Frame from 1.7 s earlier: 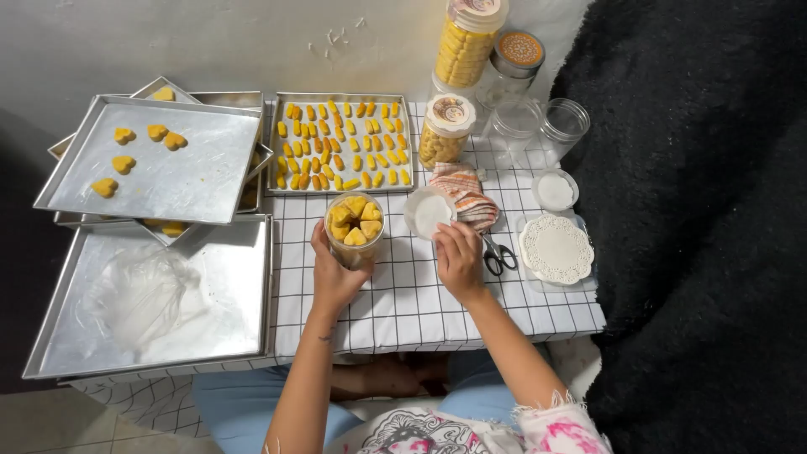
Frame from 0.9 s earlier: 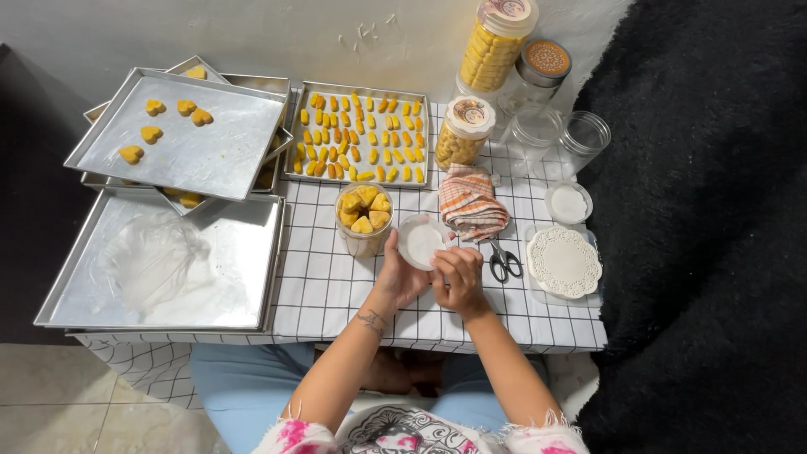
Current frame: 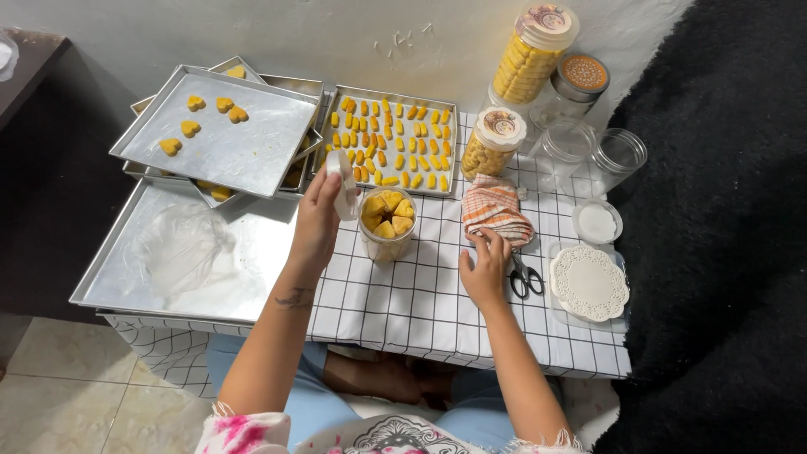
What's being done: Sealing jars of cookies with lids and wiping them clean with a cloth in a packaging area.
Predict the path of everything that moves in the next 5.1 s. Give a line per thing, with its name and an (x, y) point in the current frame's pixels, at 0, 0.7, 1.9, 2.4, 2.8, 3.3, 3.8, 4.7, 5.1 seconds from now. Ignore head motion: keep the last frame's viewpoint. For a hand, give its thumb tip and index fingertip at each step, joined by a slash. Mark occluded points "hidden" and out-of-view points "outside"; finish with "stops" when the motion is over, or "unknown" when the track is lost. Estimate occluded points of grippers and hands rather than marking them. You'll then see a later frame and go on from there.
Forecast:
clear jar of heart cookies: (387, 227) (387, 227) (393, 241) (394, 242) (404, 240) (404, 242) (409, 234) stops
white scalloped lid with sticker: (342, 184) (393, 212) (392, 212) (393, 215) (405, 214) (408, 215) stops
left hand: (338, 170)/(341, 153) (413, 234)/(396, 184) (406, 236)/(386, 187) (406, 238)/(385, 181) (403, 248)/(390, 187) (410, 248)/(397, 189) (438, 232)/(399, 182) (435, 242)/(415, 186) (433, 246)/(419, 188)
right hand: (466, 251)/(467, 237) (465, 253)/(466, 241) (373, 267)/(402, 213) (379, 270)/(406, 212) (394, 269)/(414, 206) (397, 272)/(416, 209) (398, 271)/(412, 215) (398, 241)/(422, 210) (390, 267)/(415, 211)

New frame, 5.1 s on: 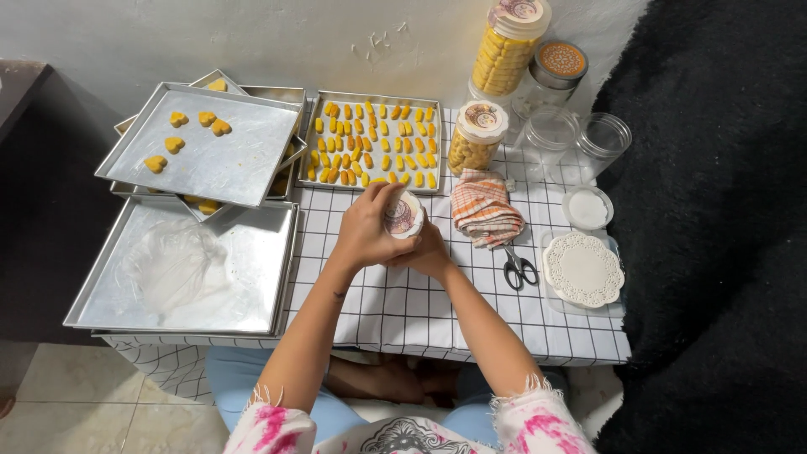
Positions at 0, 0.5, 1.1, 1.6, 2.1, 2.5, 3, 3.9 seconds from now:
clear jar of heart cookies: (400, 235) (400, 236) (398, 237) (393, 224) (393, 223) (388, 222) (342, 209) (342, 209)
white scalloped lid with sticker: (400, 214) (401, 217) (400, 215) (397, 201) (395, 201) (390, 198) (337, 182) (337, 182)
orange checked cloth: (485, 209) (485, 209) (485, 209) (485, 209) (481, 197) (467, 192) (456, 194) (439, 206)
left hand: (421, 242)/(403, 186) (420, 242)/(405, 188) (420, 241)/(391, 186) (415, 240)/(374, 188) (417, 244)/(367, 187) (410, 237)/(360, 193) (416, 237)/(410, 208) (425, 179)/(415, 183)
right hand: (383, 267)/(404, 209) (370, 268)/(399, 204) (379, 265)/(405, 207) (379, 253)/(411, 191) (457, 220)/(473, 195) (472, 206)/(482, 194) (483, 198)/(466, 191) (481, 195)/(491, 176)

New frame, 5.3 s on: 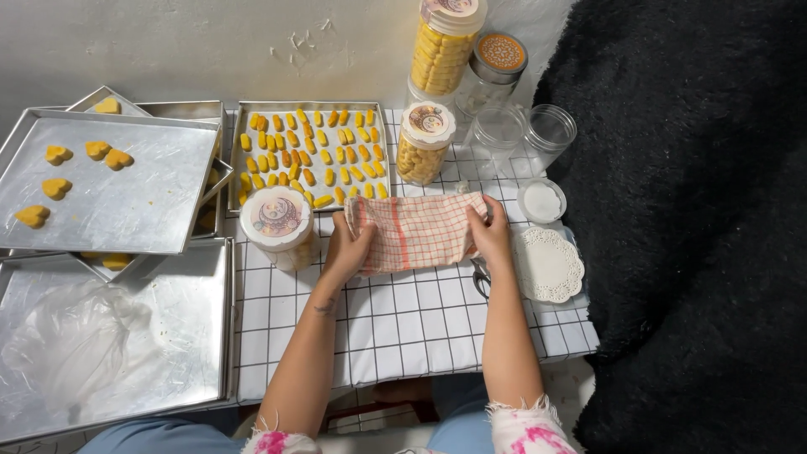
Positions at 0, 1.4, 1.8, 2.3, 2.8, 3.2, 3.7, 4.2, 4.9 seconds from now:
orange checked cloth: (417, 232) (416, 234) (420, 227) (409, 219) (412, 230) (415, 232) (420, 238) (406, 239) (396, 239)
left hand: (374, 221)/(357, 215) (375, 235)/(366, 215) (370, 214)/(373, 209) (354, 226)/(374, 209) (361, 220)/(359, 203) (365, 231)/(359, 208) (357, 239)/(371, 210) (368, 237)/(343, 190) (366, 239)/(358, 202)
right hand: (469, 209)/(484, 195) (461, 226)/(490, 200) (437, 283)/(373, 278) (489, 199)/(476, 189) (471, 218)/(491, 184) (480, 226)/(481, 192) (478, 244)/(473, 202) (450, 246)/(437, 207) (405, 253)/(399, 225)

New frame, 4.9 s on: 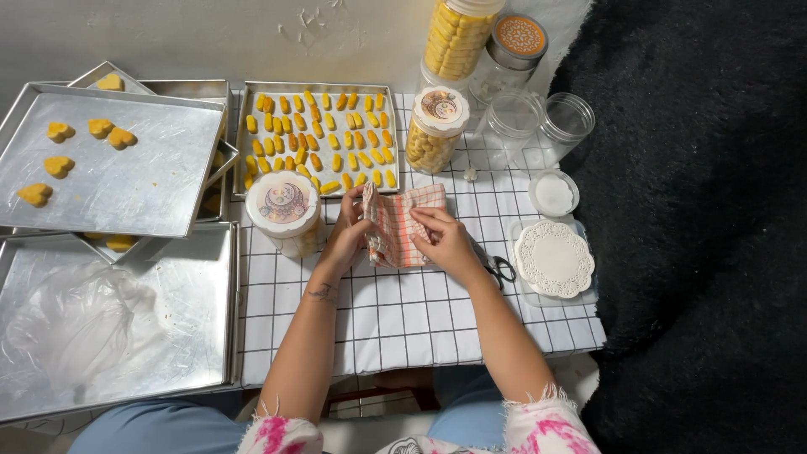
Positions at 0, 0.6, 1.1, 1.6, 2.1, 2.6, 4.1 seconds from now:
orange checked cloth: (403, 227) (403, 227) (419, 222) (425, 224) (419, 223) (421, 218) (440, 208)
left hand: (373, 227)/(365, 188) (377, 226)/(369, 188) (414, 226)/(406, 186) (423, 242)/(424, 204) (416, 243)/(395, 208) (413, 228)/(410, 222) (336, 226)/(250, 214)
right hand: (412, 242)/(407, 213) (424, 222)/(419, 204) (427, 247)/(418, 215) (442, 219)/(437, 192) (432, 230)/(422, 201) (439, 219)/(432, 193) (459, 201)/(439, 181)

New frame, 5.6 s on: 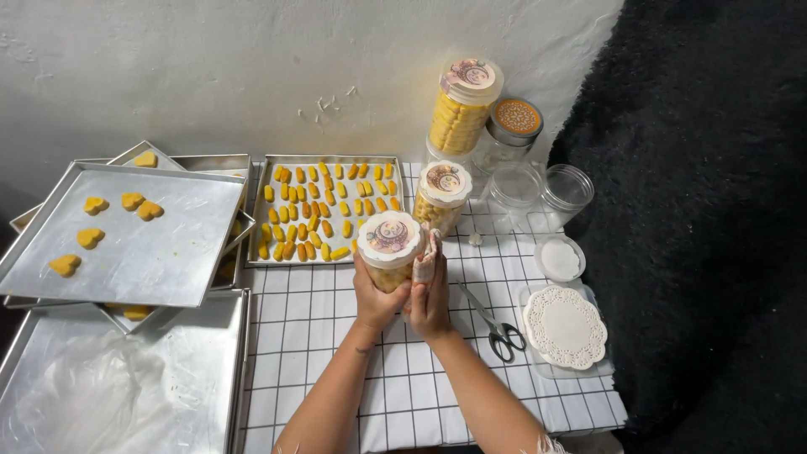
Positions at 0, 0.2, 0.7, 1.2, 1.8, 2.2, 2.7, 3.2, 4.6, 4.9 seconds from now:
clear jar of heart cookies: (390, 264) (395, 271) (391, 268) (394, 277) (399, 291) (399, 276) (381, 265) (389, 271) (378, 258) (405, 270)
white scalloped lid with sticker: (388, 237) (395, 244) (391, 239) (390, 244) (401, 263) (402, 245) (377, 236) (385, 241) (375, 228) (408, 241)
orange checked cloth: (426, 257) (433, 255) (428, 265) (430, 270) (436, 265) (436, 266) (418, 270) (421, 277) (412, 269) (443, 265)
left hand: (416, 283)/(373, 239) (416, 285)/(374, 239) (411, 284)/(368, 238) (406, 292)/(369, 238) (419, 308)/(374, 249) (418, 289)/(376, 241) (401, 279)/(359, 241) (404, 286)/(364, 239) (391, 269)/(358, 236) (418, 286)/(382, 238)
right hand: (424, 287)/(434, 235) (426, 276)/(437, 232) (425, 274)/(431, 242) (436, 262)/(419, 240) (432, 256)/(407, 243) (427, 276)/(438, 246) (420, 275)/(421, 244) (426, 258)/(418, 237) (409, 284)/(425, 253) (441, 271)/(453, 242)

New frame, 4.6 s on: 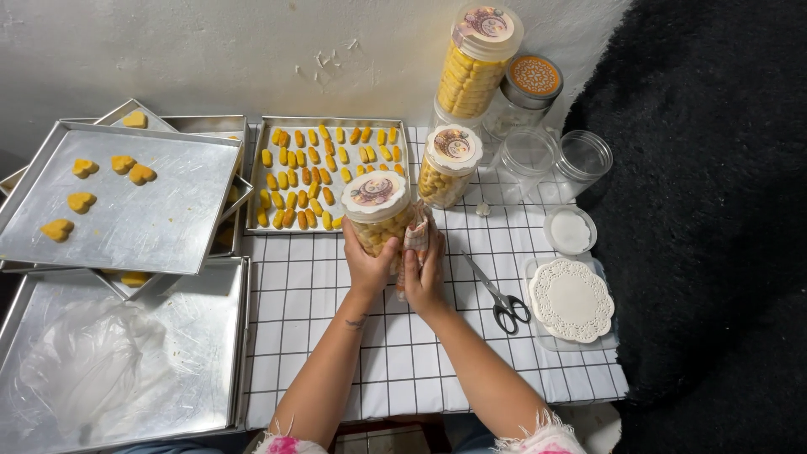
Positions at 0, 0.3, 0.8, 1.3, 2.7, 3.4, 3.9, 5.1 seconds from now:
clear jar of heart cookies: (380, 226) (408, 238) (400, 232) (392, 229) (380, 244) (378, 246) (386, 252) (385, 249)
white scalloped lid with sticker: (376, 194) (411, 208) (402, 200) (393, 196) (375, 212) (373, 216) (384, 223) (380, 218)
orange checked cloth: (416, 237) (448, 233) (435, 235) (421, 236) (411, 279) stops
left hand: (394, 238)/(357, 203) (423, 255)/(384, 205) (420, 247)/(381, 206) (397, 242)/(373, 202) (410, 256)/(349, 207) (412, 256)/(347, 212) (417, 263)/(353, 217) (419, 258)/(355, 217)
right hand: (413, 253)/(430, 221) (446, 239)/(458, 209) (422, 244)/(442, 207) (409, 255)/(434, 219) (417, 221)/(389, 224) (418, 217)/(392, 221) (423, 222)/(396, 223) (426, 217)/(396, 221)

